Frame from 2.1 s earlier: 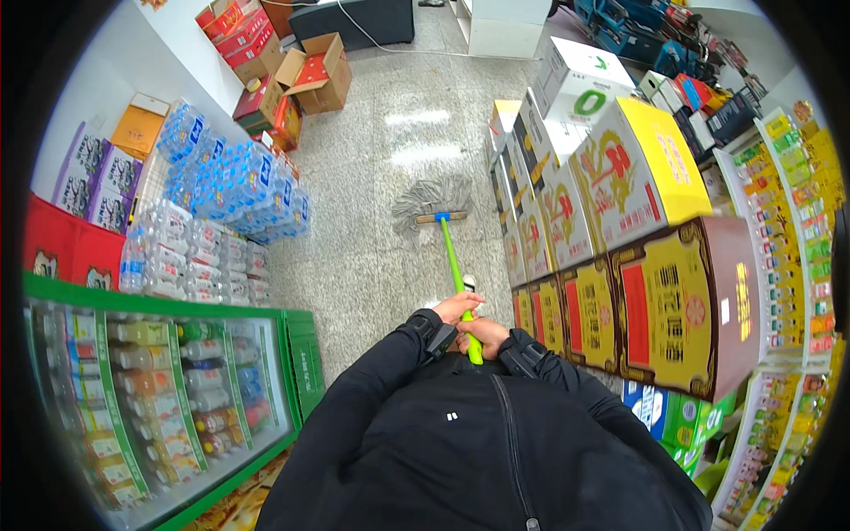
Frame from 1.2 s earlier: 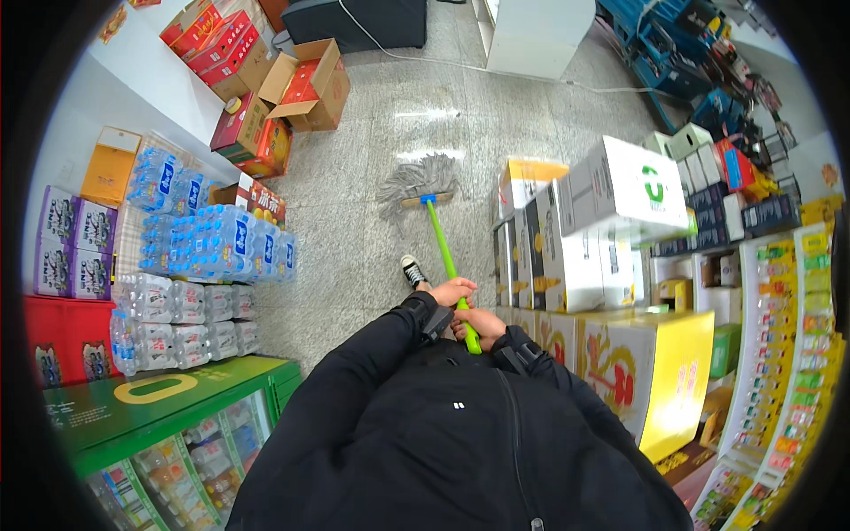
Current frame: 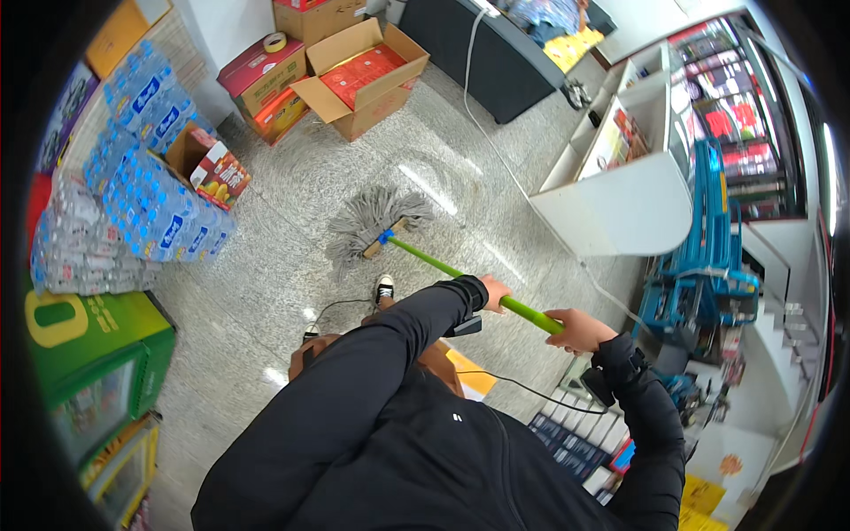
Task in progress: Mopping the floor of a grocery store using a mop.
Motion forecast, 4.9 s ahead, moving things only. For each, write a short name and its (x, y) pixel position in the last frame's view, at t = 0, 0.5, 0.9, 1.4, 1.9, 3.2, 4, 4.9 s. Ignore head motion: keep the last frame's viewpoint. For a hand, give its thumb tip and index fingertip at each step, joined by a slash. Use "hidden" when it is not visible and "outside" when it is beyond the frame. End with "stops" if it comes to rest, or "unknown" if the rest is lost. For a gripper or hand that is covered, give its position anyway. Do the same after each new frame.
string mop with green handle: (428, 259) (348, 232) (247, 333) (208, 433) (176, 459) (166, 527) outside outside
left hand: (501, 311)/(503, 300) (442, 199)/(433, 189) (300, 250)/(291, 243) (220, 369)/(213, 366) (184, 412)/(182, 412) (152, 501)/(153, 500) (133, 511)/(134, 511) (147, 520)/(148, 519)
right hand: (553, 342)/(547, 320) (488, 186)/(462, 177) (284, 246)/(266, 240) (203, 399)/(195, 388) (162, 436)/(162, 432) (151, 525)/(153, 522) unknown

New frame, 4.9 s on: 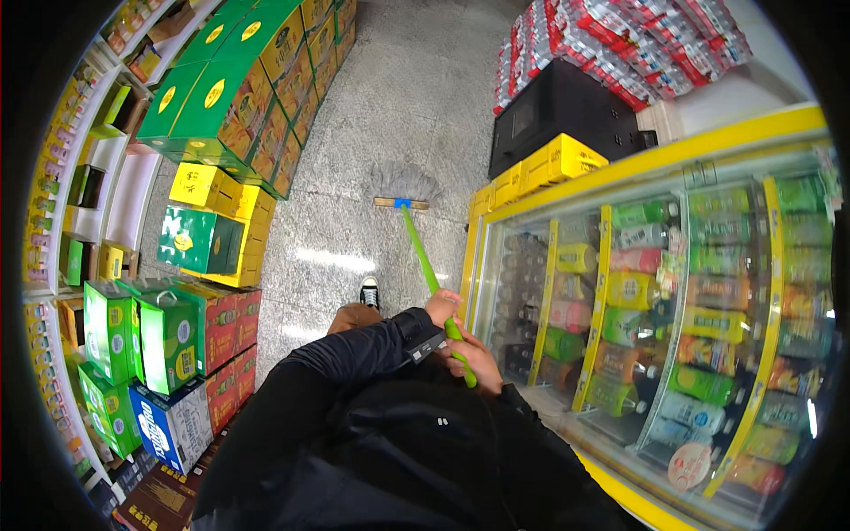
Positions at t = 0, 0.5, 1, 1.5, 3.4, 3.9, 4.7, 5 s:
string mop with green handle: (420, 248) (425, 149) (462, 67) (476, 37) outside outside outside outside
left hand: (458, 305)/(458, 298) (460, 206)/(460, 204) (477, 117)/(477, 116) (494, 81)/(492, 82) outside outside outside outside
right hand: (451, 344)/(449, 336) (448, 213)/(447, 206) (482, 92)/(481, 87) (498, 55)/(497, 58) outside outside outside outside

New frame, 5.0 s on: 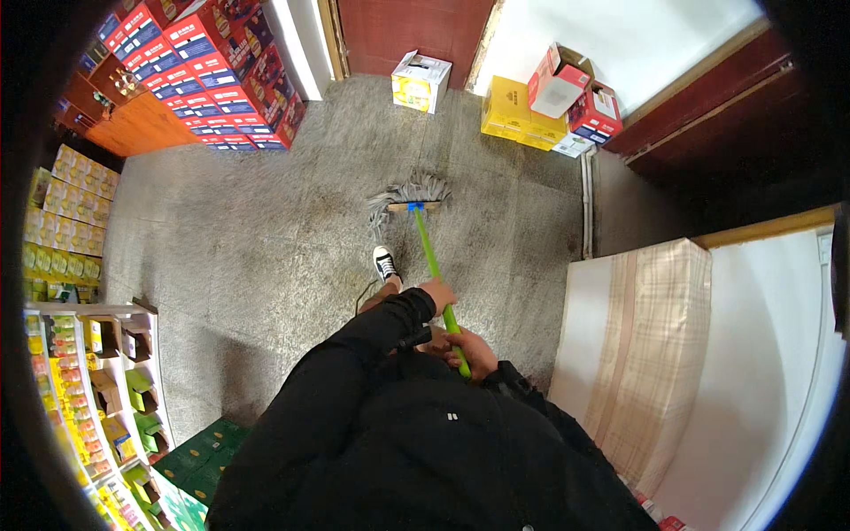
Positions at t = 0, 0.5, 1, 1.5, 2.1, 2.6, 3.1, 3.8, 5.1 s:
string mop with green handle: (428, 246) (405, 161) (374, 105) (332, 90) (260, 133) (206, 157) (168, 164) (146, 164) (91, 186)
left hand: (442, 306)/(446, 304) (445, 236)/(445, 226) (420, 151)/(423, 147) (388, 110)/(385, 106) (322, 125)/(319, 120) (260, 141)/(259, 137) (204, 158)/(202, 153) (177, 154)/(178, 151) (108, 170)/(108, 169)
right hand: (447, 337)/(446, 331) (448, 225)/(447, 226) (413, 125)/(410, 130) (391, 77)/(393, 82) (311, 91)/(312, 96) (233, 127)/(235, 130) (186, 154)/(187, 155) (159, 146)/(159, 149) (99, 167)/(103, 168)

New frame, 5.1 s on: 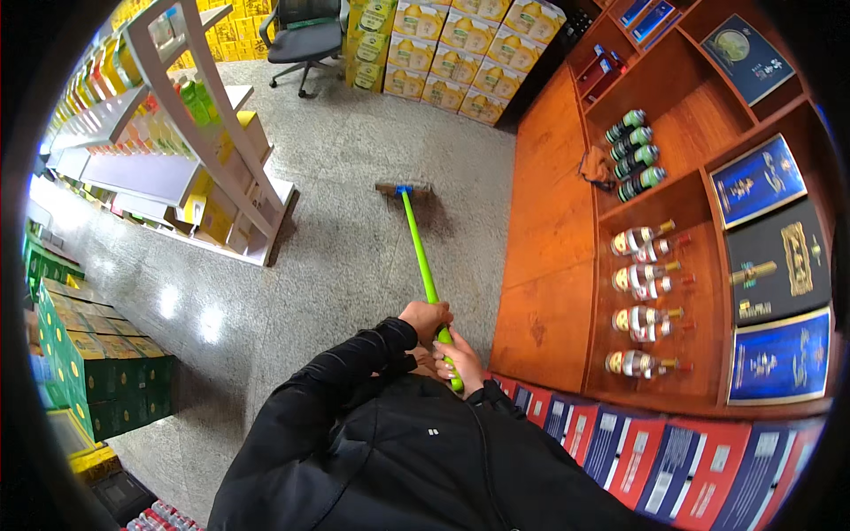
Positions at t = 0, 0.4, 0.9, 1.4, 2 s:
string mop with green handle: (421, 252) (454, 210) (434, 165) (401, 113) (363, 61)
left hand: (441, 329)/(443, 325) (476, 276)/(479, 272) (460, 225)/(462, 219) (431, 159)/(433, 157) (394, 98)/(394, 92)
right hand: (440, 347)/(444, 328) (489, 280)/(485, 269) (479, 200)/(471, 202) (439, 120)/(436, 127) (400, 57)/(396, 60)

